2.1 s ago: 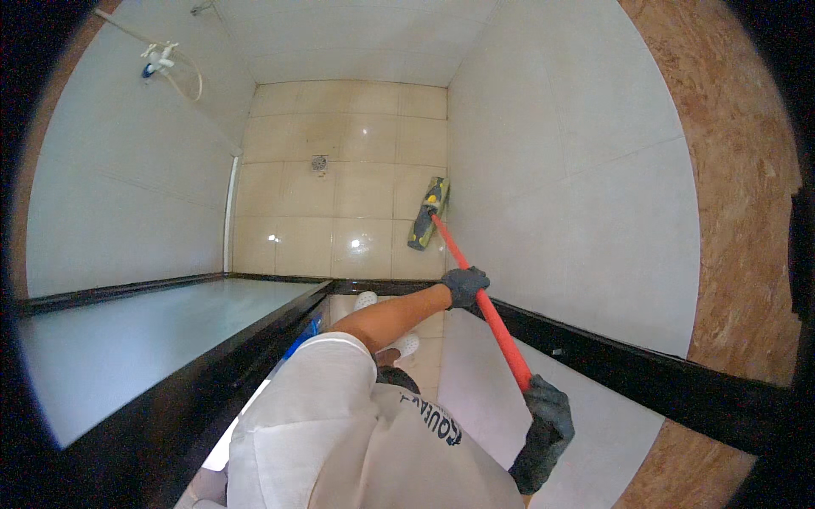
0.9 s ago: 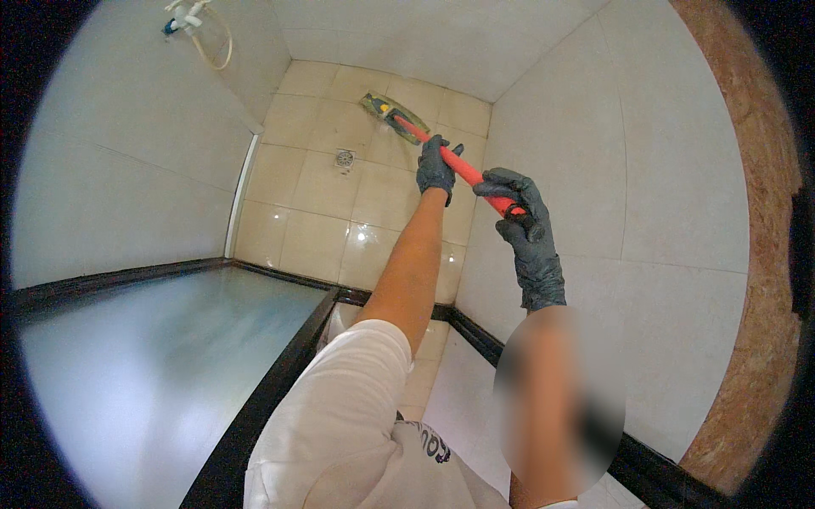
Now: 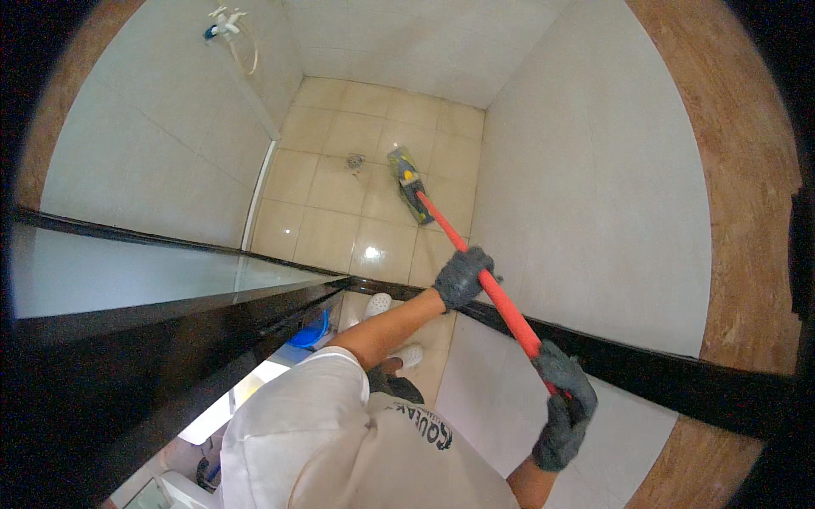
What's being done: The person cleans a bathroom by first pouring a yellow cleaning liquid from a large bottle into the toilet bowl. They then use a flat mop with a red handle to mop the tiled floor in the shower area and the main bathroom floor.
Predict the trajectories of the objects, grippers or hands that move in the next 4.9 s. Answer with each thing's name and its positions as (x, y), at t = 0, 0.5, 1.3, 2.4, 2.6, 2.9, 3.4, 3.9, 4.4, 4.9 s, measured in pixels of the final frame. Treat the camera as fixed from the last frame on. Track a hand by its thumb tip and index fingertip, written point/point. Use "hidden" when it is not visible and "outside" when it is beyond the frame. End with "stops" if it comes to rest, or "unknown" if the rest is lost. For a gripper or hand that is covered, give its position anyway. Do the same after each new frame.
flat mop with red handle: (452, 234) (488, 325) (445, 262) (499, 275) (491, 225) (462, 166) (429, 160) (424, 200) (470, 292) (501, 326)
left hand: (494, 279)/(486, 271) (496, 349)/(499, 345) (454, 280)/(457, 273) (501, 314)/(503, 304) (495, 260)/(495, 249) (476, 183)/(475, 179) (455, 161)/(444, 160) (442, 199)/(434, 197) (485, 287)/(480, 283) (506, 345)/(507, 337)
right hand: (547, 389)/(543, 365) (536, 441)/(538, 430) (511, 362)/(508, 359) (541, 387)/(539, 382) (532, 327)/(528, 322) (519, 247)/(524, 228) (504, 229)/(502, 208) (495, 284)/(490, 274) (532, 393)/(533, 384) (543, 424)/(544, 418)

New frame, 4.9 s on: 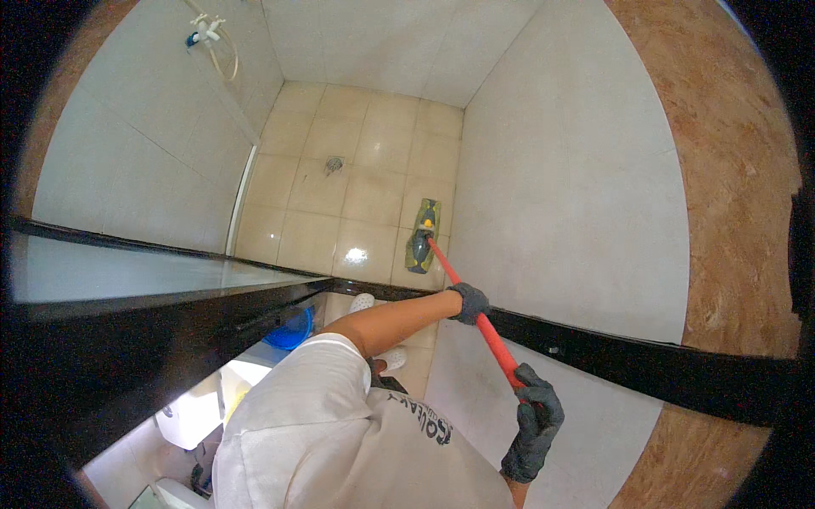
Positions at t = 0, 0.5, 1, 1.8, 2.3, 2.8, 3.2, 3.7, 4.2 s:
flat mop with red handle: (452, 274) (418, 215) (376, 200) (434, 278) (365, 235) (353, 220) (350, 212) (450, 278) (457, 223)
left hand: (475, 324)/(477, 317) (452, 265)/(456, 261) (410, 240)/(412, 233) (480, 334)/(476, 319) (411, 267)/(407, 257) (381, 249)/(386, 246) (389, 248)/(393, 242) (482, 341)/(485, 329) (475, 276)/(478, 272)
right hand: (520, 399)/(521, 392) (508, 312)/(503, 313) (451, 285)/(449, 277) (557, 370)/(551, 366) (501, 277)/(491, 276) (465, 285)/(456, 279) (458, 302)/(458, 291) (529, 439)/(534, 430) (518, 332)/(518, 334)

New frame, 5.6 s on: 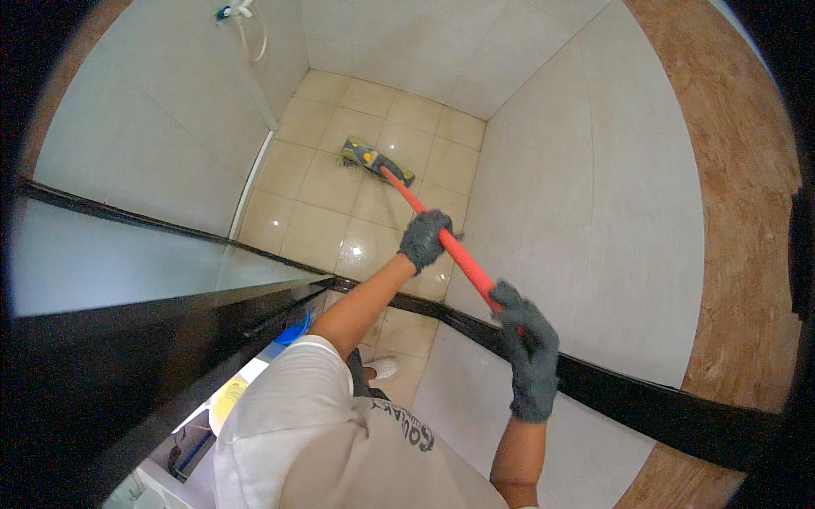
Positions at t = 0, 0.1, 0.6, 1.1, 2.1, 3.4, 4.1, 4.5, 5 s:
flat mop with red handle: (416, 205) (433, 237) (474, 296) (437, 232) (441, 311) (380, 233) (484, 268) (482, 171) (417, 124)
left hand: (457, 238)/(444, 232) (475, 281)/(463, 268) (492, 351)/(495, 343) (463, 292)/(468, 284) (472, 339)/(471, 333) (425, 271)/(424, 266) (491, 327)/(492, 324) (483, 222)/(487, 216) (438, 161)/(433, 155)
right hand: (497, 324)/(497, 311) (515, 384)/(518, 372) (546, 420)/(541, 416) (535, 343)/(521, 340) (516, 450)/(515, 444) (482, 376)/(486, 355) (541, 396)/(533, 389) (501, 245)/(497, 243) (462, 188)/(462, 175)

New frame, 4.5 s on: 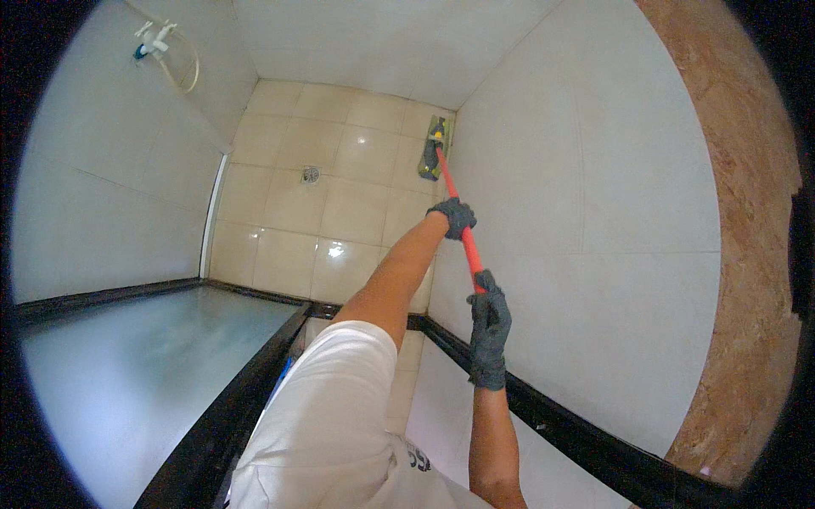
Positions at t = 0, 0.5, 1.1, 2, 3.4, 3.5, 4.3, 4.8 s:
flat mop with red handle: (452, 190) (366, 148) (344, 208) (453, 357) (439, 366) (445, 363) (344, 284) (408, 348)
left hand: (460, 237)/(464, 229) (401, 176)/(394, 170) (390, 215)/(379, 206) (479, 399)/(480, 388) (477, 406)/(477, 394) (478, 404)/(477, 391) (384, 305)/(388, 300) (462, 383)/(465, 368)
right hand: (481, 298)/(476, 293) (428, 237)/(427, 223) (428, 304)/(428, 292) (529, 476)/(526, 465) (519, 494)/(524, 485) (524, 484)/(520, 478) (475, 389)/(468, 379) (561, 488)/(556, 472)

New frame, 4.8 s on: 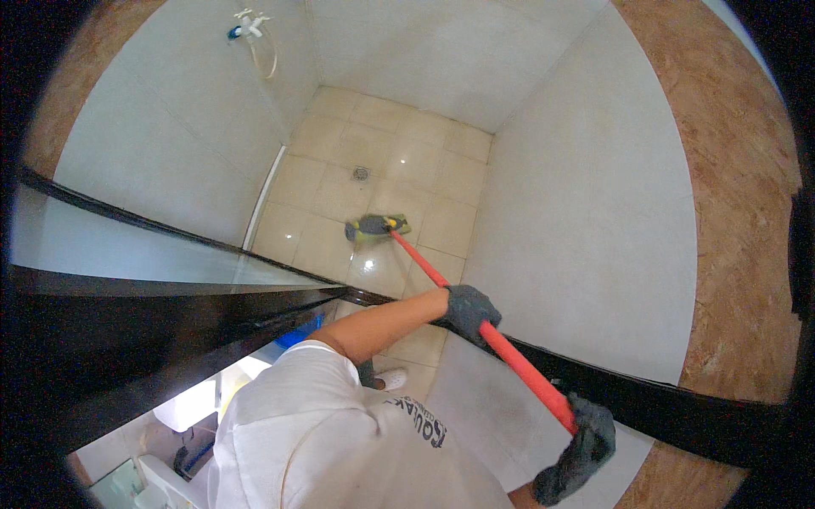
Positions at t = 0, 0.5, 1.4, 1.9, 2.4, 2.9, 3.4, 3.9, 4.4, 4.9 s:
flat mop with red handle: (437, 277) (468, 250) (388, 141) (388, 183) (462, 280) (455, 245) (410, 250) (469, 410) (423, 440) (414, 458)
left hand: (479, 340)/(482, 329) (488, 306)/(492, 301) (400, 156)/(403, 157) (423, 201)/(418, 203) (490, 342)/(491, 326) (486, 296)/(484, 289) (453, 286)/(443, 277) (538, 438)/(538, 425) (499, 458)/(488, 446) (478, 444)/(467, 435)
right hand: (579, 417)/(572, 407) (530, 361)/(527, 356) (439, 199)/(435, 184) (454, 264)/(451, 256) (521, 406)/(533, 400) (532, 339)/(535, 339) (493, 355)/(495, 350) outside outside outside

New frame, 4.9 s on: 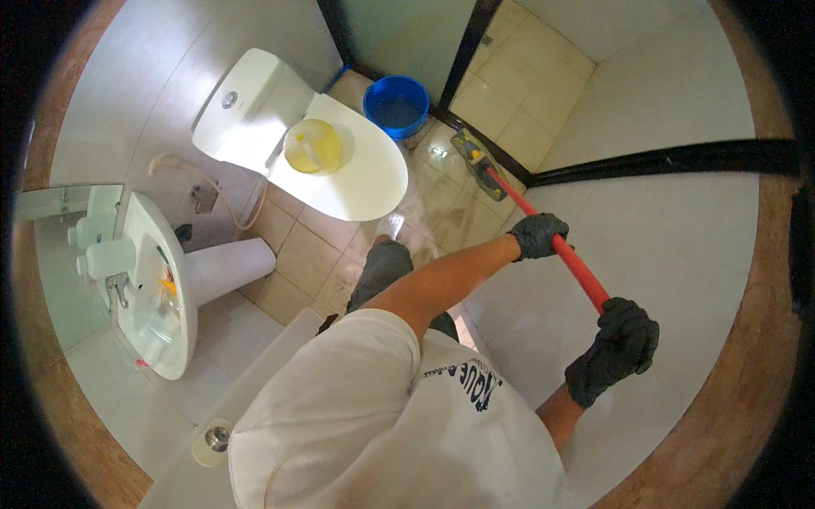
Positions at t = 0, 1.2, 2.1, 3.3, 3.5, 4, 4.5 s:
flat mop with red handle: (526, 207) (474, 249) (410, 364) (372, 402) (380, 404) (355, 429) (377, 401)
left hand: (568, 254)/(558, 242) (478, 306)/(475, 294) (385, 383)/(391, 377) (348, 380)/(352, 373) (351, 379)/(357, 375) (323, 390)/(329, 392) (345, 338)/(353, 342)
right hand: (636, 325)/(623, 336) (414, 439)/(417, 439) (335, 497)/(332, 493) (253, 440)/(258, 452) (260, 440)/(266, 448) (262, 435)/(258, 442) (321, 387)/(302, 388)

